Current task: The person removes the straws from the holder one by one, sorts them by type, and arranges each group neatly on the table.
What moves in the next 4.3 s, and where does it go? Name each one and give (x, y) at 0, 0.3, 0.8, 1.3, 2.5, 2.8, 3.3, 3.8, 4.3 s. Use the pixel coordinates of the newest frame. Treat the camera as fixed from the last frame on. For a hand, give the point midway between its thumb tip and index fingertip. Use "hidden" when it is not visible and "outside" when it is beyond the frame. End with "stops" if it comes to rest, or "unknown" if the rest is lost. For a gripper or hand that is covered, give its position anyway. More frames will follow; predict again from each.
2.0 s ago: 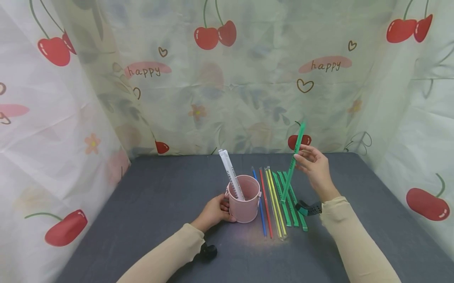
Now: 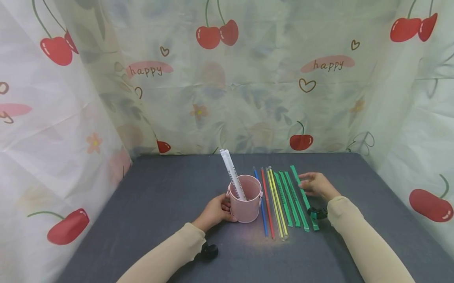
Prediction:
right hand: (296, 180) (295, 181) (295, 184) (294, 184) (296, 185) (296, 185) (296, 184) (295, 179) (284, 168)

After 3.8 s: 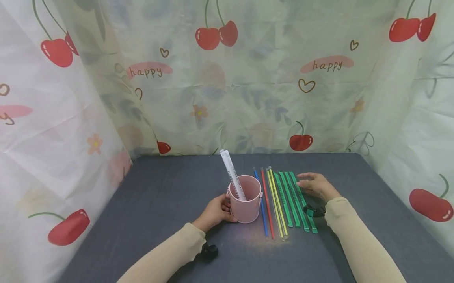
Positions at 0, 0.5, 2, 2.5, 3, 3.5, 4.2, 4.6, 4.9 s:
white wrapped straw: (236, 175) (236, 175) (236, 175) (236, 175) (235, 175) (235, 176) (237, 173) (244, 172) (247, 169)
right hand: (295, 179) (283, 169) (238, 167) (235, 169) (234, 172) (234, 173) (237, 171) (243, 166) (246, 162)

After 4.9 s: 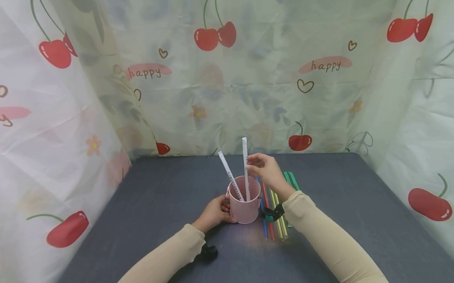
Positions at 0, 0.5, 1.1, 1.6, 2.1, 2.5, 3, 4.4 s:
white wrapped straw: (246, 169) (254, 163) (265, 155) (277, 149) (287, 156) (291, 165) (297, 179) (308, 197)
right hand: (246, 162) (255, 153) (266, 144) (281, 138) (288, 142) (290, 150) (294, 163) (301, 183)

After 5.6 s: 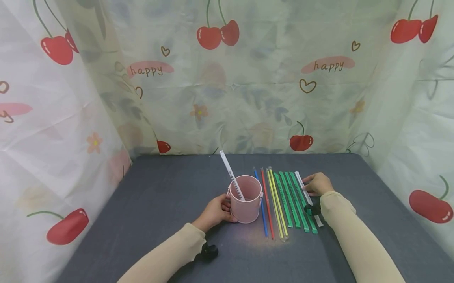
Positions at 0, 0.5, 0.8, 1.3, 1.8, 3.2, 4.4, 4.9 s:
right hand: (301, 185) (301, 185) (301, 184) (303, 184) (300, 173) (247, 163) (231, 174) (232, 177)

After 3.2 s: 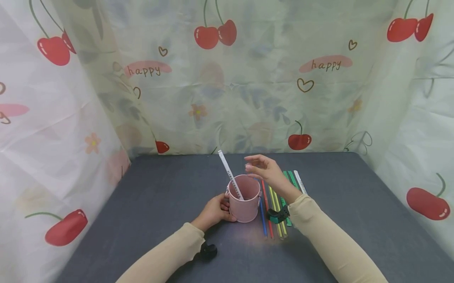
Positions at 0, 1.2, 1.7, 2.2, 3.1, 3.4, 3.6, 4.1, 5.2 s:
white wrapped straw: (231, 175) (231, 175) (231, 175) (232, 174) (239, 168) (244, 165) (246, 164) (252, 160) (284, 147)
right hand: (246, 163) (230, 173) (230, 177) (231, 176) (237, 166) (241, 163) (243, 160) (250, 153) (282, 139)

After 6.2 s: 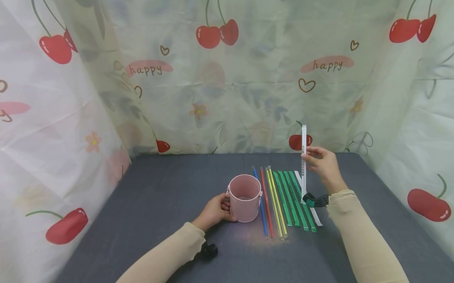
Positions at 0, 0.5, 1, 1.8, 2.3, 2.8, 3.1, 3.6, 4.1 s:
white wrapped straw: (304, 163) (306, 172) (311, 181) (315, 195) stops
right hand: (301, 151) (302, 159) (305, 167) (307, 182) stops

